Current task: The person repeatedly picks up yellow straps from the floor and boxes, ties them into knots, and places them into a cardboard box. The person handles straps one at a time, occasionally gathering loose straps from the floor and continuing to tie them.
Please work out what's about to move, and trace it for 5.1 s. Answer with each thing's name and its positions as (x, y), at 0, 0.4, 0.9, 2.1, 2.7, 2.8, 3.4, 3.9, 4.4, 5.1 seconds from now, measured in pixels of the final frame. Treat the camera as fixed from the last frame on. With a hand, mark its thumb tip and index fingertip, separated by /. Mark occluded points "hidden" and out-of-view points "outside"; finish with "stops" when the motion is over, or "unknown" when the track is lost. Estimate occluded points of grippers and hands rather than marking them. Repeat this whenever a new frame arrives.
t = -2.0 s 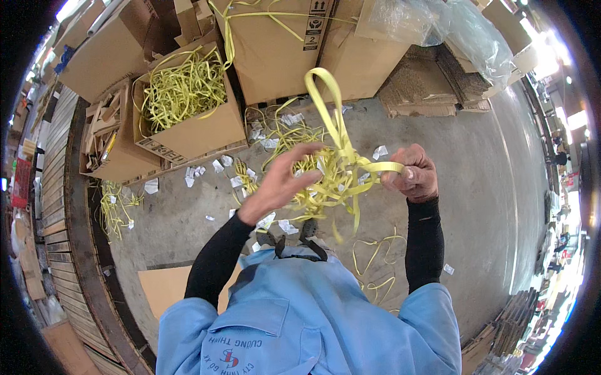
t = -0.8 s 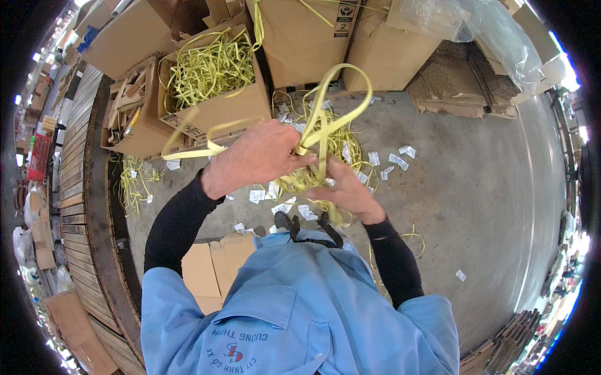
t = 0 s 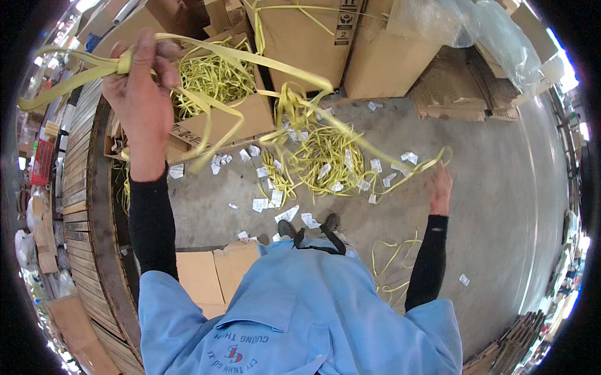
yellow plastic strap: (272, 80) (252, 73) (284, 131) (242, 150) (270, 187) (267, 193) (283, 216) (290, 239) (292, 240) (304, 241)
left hand: (148, 43)/(146, 45) (108, 34)/(107, 9) (57, 139)/(59, 129) (255, 171)/(265, 135) (250, 176)/(248, 176) (257, 204)/(264, 194) (280, 227)/(279, 210) (287, 244)/(285, 235) (289, 248)/(288, 235) (304, 254)/(298, 242)
right hand: (441, 159)/(440, 158) (324, 141)/(324, 125) (493, 149)/(490, 144) (348, 176)/(352, 115) (286, 196)/(282, 186) (283, 201)/(281, 192) (301, 225)/(296, 220) (311, 248)/(310, 246) (305, 252)/(302, 246) (306, 237)/(292, 225)

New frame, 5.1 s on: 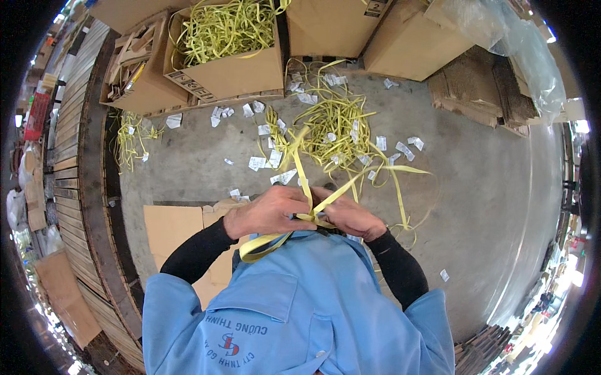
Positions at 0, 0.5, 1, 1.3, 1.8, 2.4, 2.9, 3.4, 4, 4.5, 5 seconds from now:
yellow plastic strap: (311, 214) (311, 195) (313, 173) (328, 177) (299, 101) (263, 86) (262, 60) (231, 52) (386, 116) (382, 143) (421, 206)
left hand: (309, 228)/(305, 215) (307, 205)/(301, 196) (247, 177)/(242, 176) (222, 164)/(216, 172) (208, 103)/(205, 100) (169, 61)/(163, 77) unknown
right hand: (315, 210)/(299, 194) (334, 170)/(323, 178) (435, 163)/(435, 169) (479, 169)/(476, 179) (327, 118)/(314, 113) (354, 166)/(352, 159) (420, 127)/(419, 129) (375, 133)/(373, 132) (557, 154)/(546, 160) (552, 158)/(548, 159) (558, 226)/(556, 222)

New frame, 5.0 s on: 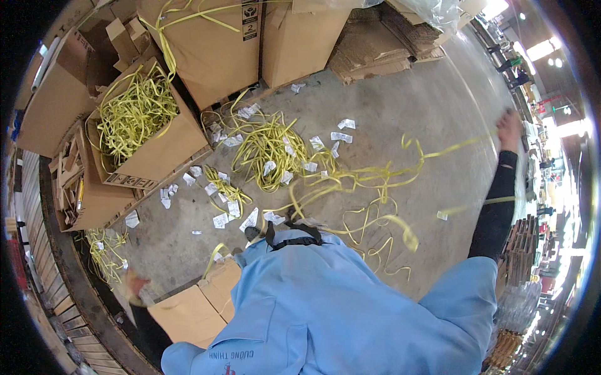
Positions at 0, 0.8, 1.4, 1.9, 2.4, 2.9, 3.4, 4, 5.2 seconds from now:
yellow plastic strap: (376, 176) (309, 113) (237, 119) (299, 67) (340, 71) (347, 78) (372, 89) (370, 96) (333, 108)
left hand: (138, 273)/(128, 259) (182, 180)/(182, 177) (277, 104)/(276, 96) (321, 136)/(247, 70) (278, 125)/(277, 123) (288, 93)/(283, 87) (242, 136)/(236, 128) (202, 179)/(200, 171) (219, 175)/(217, 165)
right hand: (509, 109)/(505, 108) (531, 83)/(534, 70) (272, 128)/(257, 132) (332, 19)/(307, 35) (505, 43)/(502, 41) (413, 26)/(401, 17) (422, 18)/(395, 15) (497, 70)/(502, 66) (447, 20)/(431, 15)

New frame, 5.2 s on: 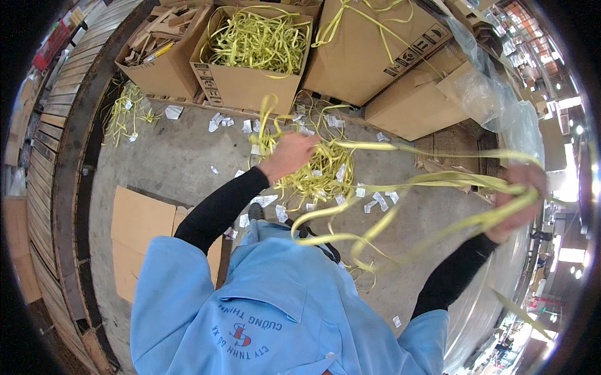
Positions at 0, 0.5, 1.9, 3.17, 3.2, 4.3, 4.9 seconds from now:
yellow plastic strap: (441, 183) (437, 181) (443, 159) (426, 178) (431, 178) (431, 173) (418, 146)
left hand: (309, 150)/(314, 141) (308, 150)/(305, 148) (268, 169)/(264, 169) (320, 180)/(319, 171) (315, 174)/(312, 167) (329, 161)/(328, 136) (338, 141)/(337, 131)
right hand: (535, 188)/(529, 178) (532, 210)/(536, 207) (537, 199)/(541, 194) (494, 141)/(486, 136) (515, 142)/(506, 136) (485, 147)/(479, 141) (481, 123)/(470, 111)

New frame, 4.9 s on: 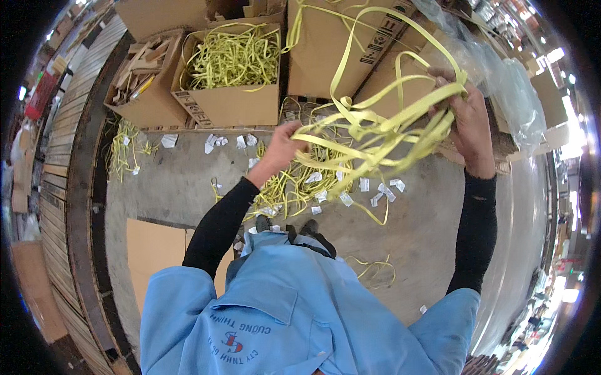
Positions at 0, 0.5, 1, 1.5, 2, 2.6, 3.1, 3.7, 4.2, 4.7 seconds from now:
yellow plastic strap: (390, 127) (353, 100) outside outside (215, 54) (226, 57) hidden hidden hidden hidden
yellow plastic strap: hidden hidden hidden hidden hidden hidden (288, 171) (257, 205) (230, 164) (187, 212)
left hand: (309, 139)/(308, 130) (267, 147)/(261, 126) (238, 213)/(232, 214) (201, 186)/(199, 190) (217, 214)/(216, 217) (210, 178)/(210, 180) (258, 226)/(242, 227) (261, 192)/(272, 200) (205, 162)/(212, 165) (79, 281)/(92, 287)
right hand: (442, 81)/(429, 73) (412, 39)/(397, 28) outside outside (230, 52)/(234, 40) (257, 60)/(257, 59) (296, 168)/(303, 167) (272, 228)/(276, 236) (281, 193)/(261, 203) (290, 136)/(286, 136)

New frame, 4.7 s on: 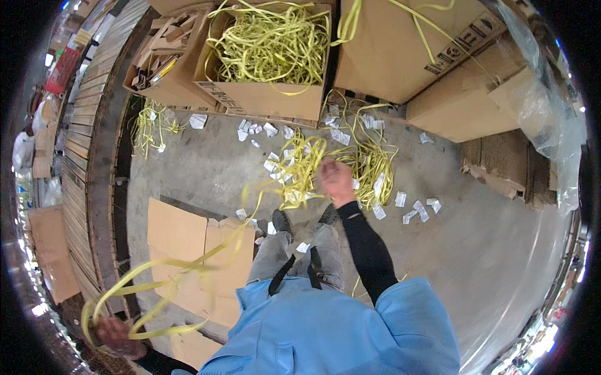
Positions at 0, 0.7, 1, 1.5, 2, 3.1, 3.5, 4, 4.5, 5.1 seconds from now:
yellow plastic strap: (202, 262) (208, 252) (339, 204) (327, 227) (465, 129) (302, 224) (339, 175) (397, 122) (191, 268) (196, 263)
left hand: (102, 326)/(114, 329) (87, 311)/(86, 304) (183, 263)/(174, 257) (325, 196)/(292, 132) (307, 145)/(305, 120) (302, 221)/(308, 180) (151, 153)/(149, 152) (162, 199)/(162, 198) (157, 273)/(129, 275) (169, 272)/(177, 265)
right hand: (331, 161)/(326, 160) (330, 159)/(325, 163) (338, 144)/(326, 153) (479, 244)/(409, 280) unknown

